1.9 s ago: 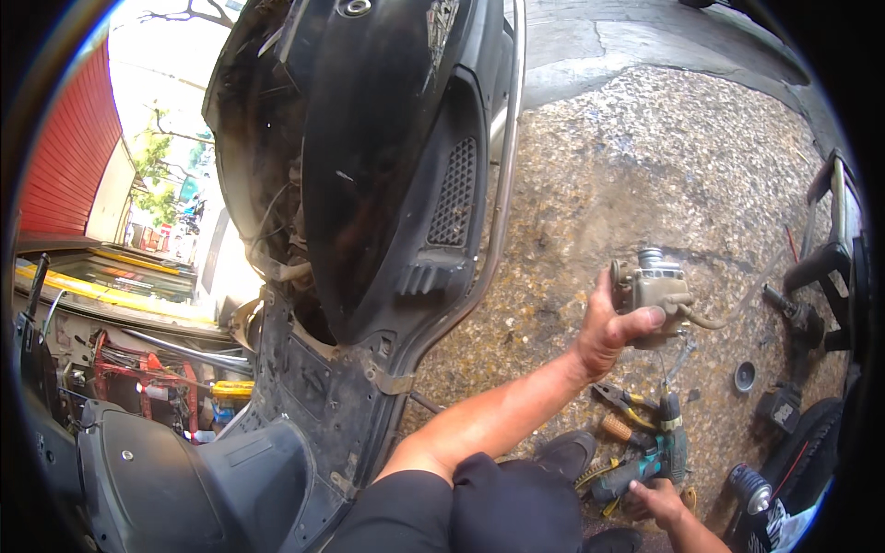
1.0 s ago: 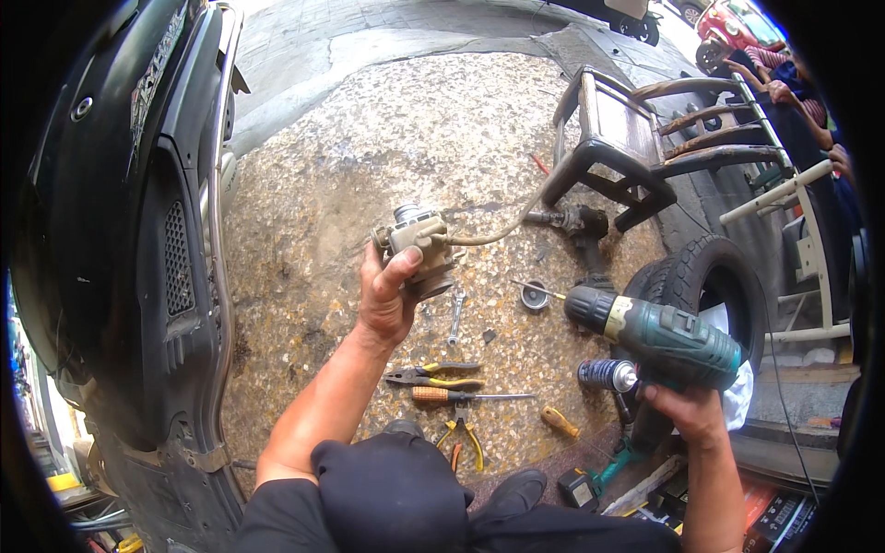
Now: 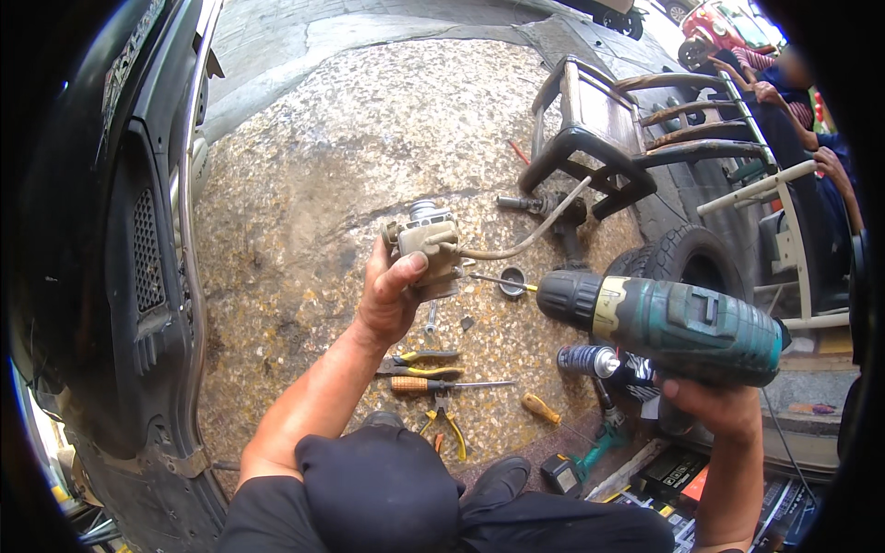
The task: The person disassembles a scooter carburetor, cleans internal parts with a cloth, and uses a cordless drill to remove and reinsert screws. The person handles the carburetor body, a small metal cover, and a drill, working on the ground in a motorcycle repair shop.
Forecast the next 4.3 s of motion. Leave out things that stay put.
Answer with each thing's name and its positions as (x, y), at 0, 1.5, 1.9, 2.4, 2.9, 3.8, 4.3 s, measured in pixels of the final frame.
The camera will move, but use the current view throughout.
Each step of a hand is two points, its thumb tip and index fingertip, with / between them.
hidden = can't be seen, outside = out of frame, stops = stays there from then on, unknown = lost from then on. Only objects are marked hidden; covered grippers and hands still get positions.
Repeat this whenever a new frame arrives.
carburetor with hose: (429, 250) (445, 259) (451, 265) (444, 261) (443, 259) (446, 261) (452, 273)
teal cordless drill: (675, 328) (640, 340) (606, 373) (623, 366) (640, 345) (635, 314) (621, 319)
left hand: (416, 258)/(434, 229) (464, 274)/(421, 233) (470, 285)/(418, 235) (462, 269)/(425, 234) (458, 266)/(426, 237) (466, 282)/(422, 235) (469, 293)/(426, 243)
right hand: (666, 398)/(676, 323) (638, 396)/(648, 309) (617, 405)/(616, 323) (629, 408)/(627, 334) (638, 394)/(647, 330) (628, 374)/(626, 327) (613, 377)/(604, 338)

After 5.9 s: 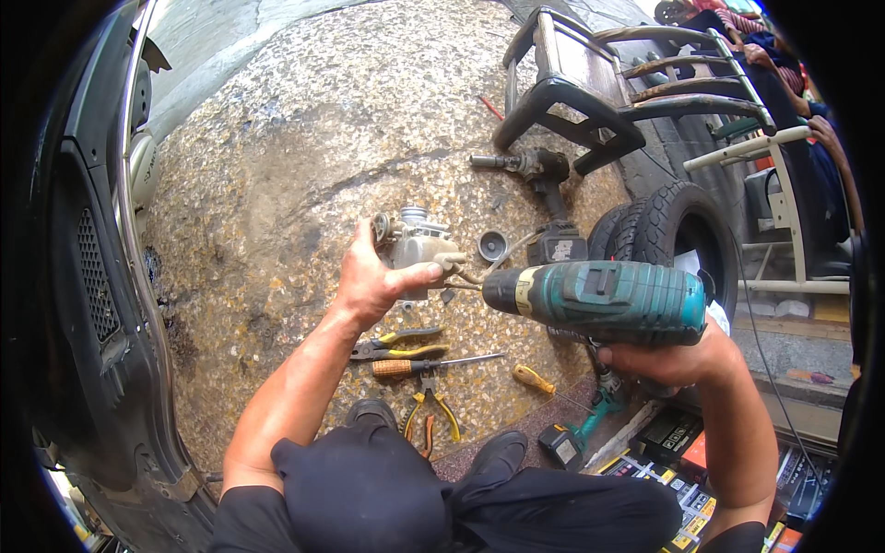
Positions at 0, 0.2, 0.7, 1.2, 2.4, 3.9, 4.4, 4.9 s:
teal cordless drill: (608, 301) (609, 302) (657, 279) (639, 263) (631, 269) (632, 328) (632, 322) (624, 315)
left hand: (440, 268)/(393, 224) (440, 270)/(395, 226) (446, 275)/(400, 226) (454, 278)/(407, 226) (451, 283)/(391, 224) (434, 290)/(397, 225) (437, 293)/(401, 225) (445, 294)/(391, 218)
right hand: (602, 357)/(593, 319) (603, 360)/(595, 321) (650, 349)/(643, 290) (626, 331)/(615, 276) (615, 332)/(603, 285) (639, 343)/(635, 286) (638, 342)/(637, 282) (629, 355)/(623, 316)

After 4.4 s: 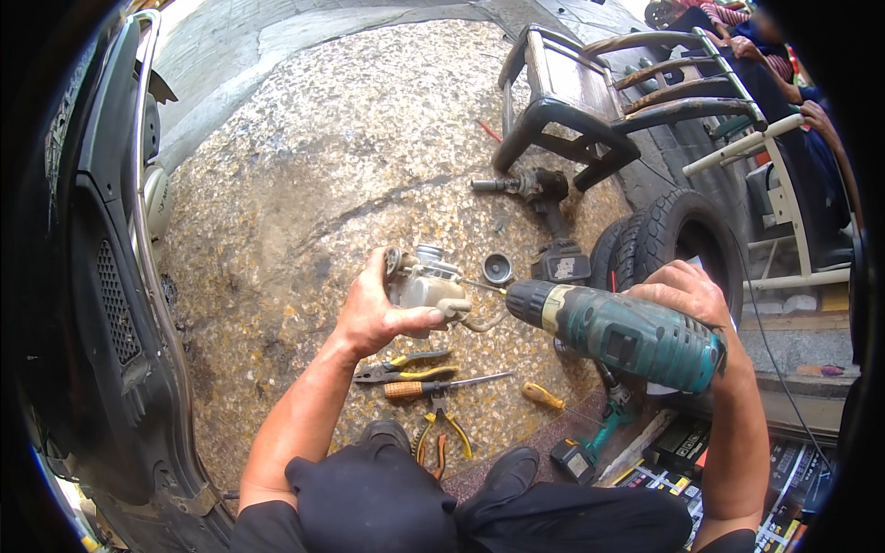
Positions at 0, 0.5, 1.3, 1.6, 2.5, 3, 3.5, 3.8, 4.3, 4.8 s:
carburetor with hose: (429, 286) (436, 285) (429, 286) (427, 285) (427, 294) (423, 287) (422, 287) (422, 284) (418, 282) (440, 317)
teal cordless drill: (628, 336) (622, 329) (596, 316) (592, 316) (632, 351) (609, 371) (611, 356) (613, 348) (596, 371) (570, 420)
left hand: (441, 317)/(405, 253) (449, 318)/(397, 247) (443, 316)/(399, 258) (434, 315)/(401, 263) (438, 322)/(407, 266) (428, 303)/(405, 257) (426, 302)/(407, 254) (422, 301)/(409, 254) (434, 306)/(398, 247) (446, 345)/(405, 269)
right hand: (635, 355)/(631, 296) (628, 368)/(620, 330) (610, 354)/(609, 322) (607, 351)/(606, 316) (649, 347)/(638, 299) (624, 388)/(610, 330) (629, 396)/(612, 336) (625, 388)/(615, 336) (608, 402)/(603, 346) (593, 375)/(578, 363)

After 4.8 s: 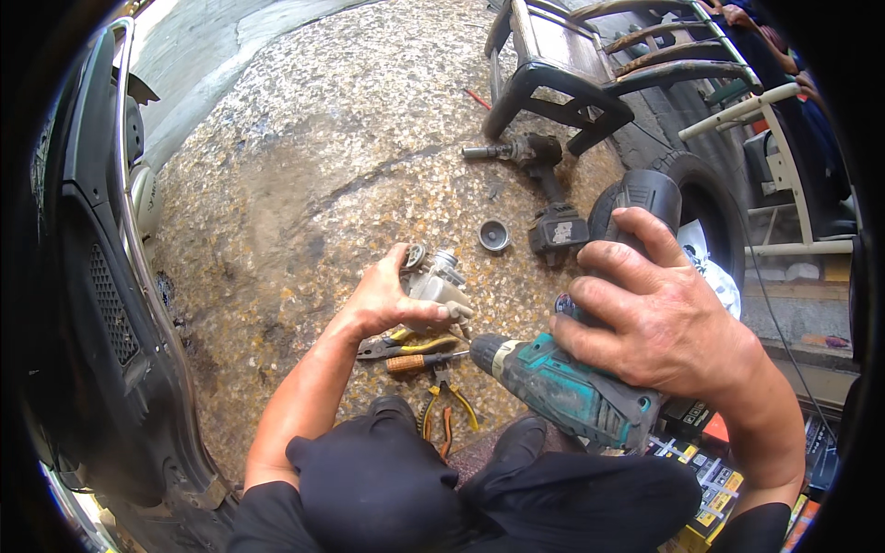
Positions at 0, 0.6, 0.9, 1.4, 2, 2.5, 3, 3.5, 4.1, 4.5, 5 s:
carburetor with hose: (437, 288) (426, 274) (427, 277) (431, 280) (438, 303) (418, 288) (419, 285) (418, 286) (423, 300) (425, 340) (415, 340)
teal cordless drill: (574, 387) (606, 310) (599, 307) (606, 304) (593, 344) (601, 329) (595, 338) (597, 335) (577, 360) (594, 357) (585, 358)
left hand: (445, 315)/(400, 241) (435, 298)/(408, 242) (438, 301)/(412, 243) (440, 308)/(406, 244) (444, 330)/(416, 259) (416, 311)/(390, 248) (418, 310)/(394, 245) (417, 310)/(398, 246) (419, 326)/(399, 261) (424, 361)/(416, 303) (415, 364)/(391, 309)
right hand: (596, 339)/(579, 326) (618, 307)/(609, 258) (614, 307)/(605, 256) (614, 328)/(599, 266) (607, 297)/(595, 278) (618, 314)/(603, 280) (613, 329)/(595, 292) (612, 342)/(601, 290) (597, 332)/(586, 306) (613, 351)/(592, 309) (605, 362)/(590, 326)

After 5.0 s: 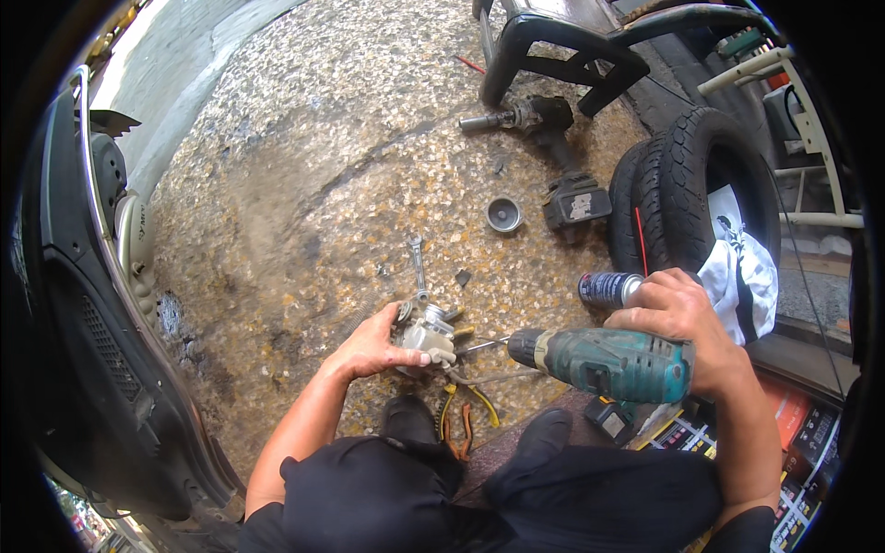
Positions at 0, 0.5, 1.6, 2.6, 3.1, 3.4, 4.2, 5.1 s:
carburetor with hose: (426, 336) (408, 342) (402, 329) (402, 329) (402, 329) (402, 329) hidden hidden
teal cordless drill: (608, 362) (605, 358) (605, 329) hidden hidden hidden hidden hidden
left hand: (427, 364)/(400, 303) (407, 346)/(394, 310) (328, 282)/(330, 289) (313, 531)/(333, 516) unknown
right hand: (632, 366)/(614, 325) (629, 365)/(613, 321) (625, 346)/(608, 293) unknown

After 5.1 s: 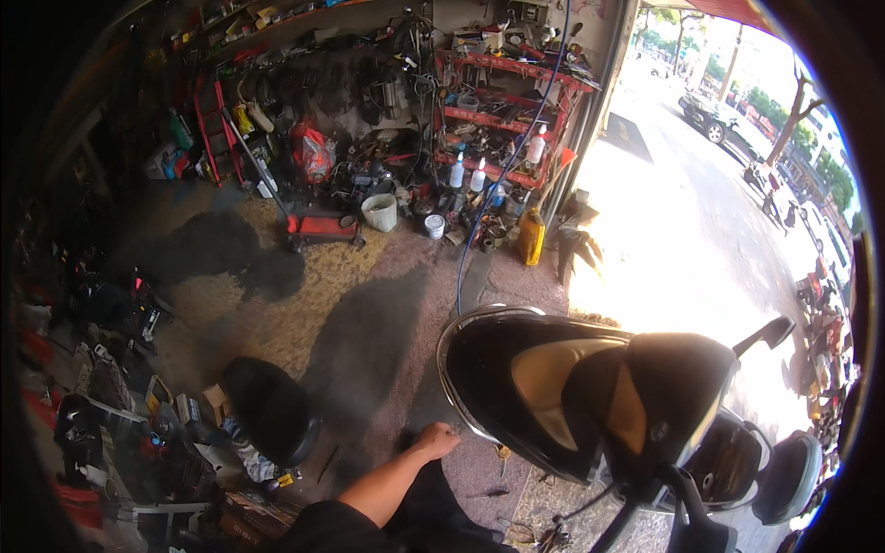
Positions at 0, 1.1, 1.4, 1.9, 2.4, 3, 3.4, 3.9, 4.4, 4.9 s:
teal cordless drill: hidden hidden (418, 270) (305, 240) (265, 205) hidden hidden hidden hidden (233, 117)
left hand: (458, 438)/(451, 436) (268, 326)/(269, 330) (247, 363)/(247, 366) (180, 276)/(181, 278) (180, 251)/(179, 253) (221, 114)/(222, 116) (248, 109)/(249, 112) (256, 124)/(257, 128) (257, 124)/(260, 127) (242, 110)/(247, 109)
right hand: (567, 517)/(575, 503) (468, 350)/(478, 346) (417, 282)/(427, 279) (300, 246)/(310, 247) (256, 208)/(266, 210) (242, 169)/(249, 172) (234, 146)/(239, 149) (228, 136)/(232, 140) (225, 136)/(229, 139) (227, 119)/(231, 120)

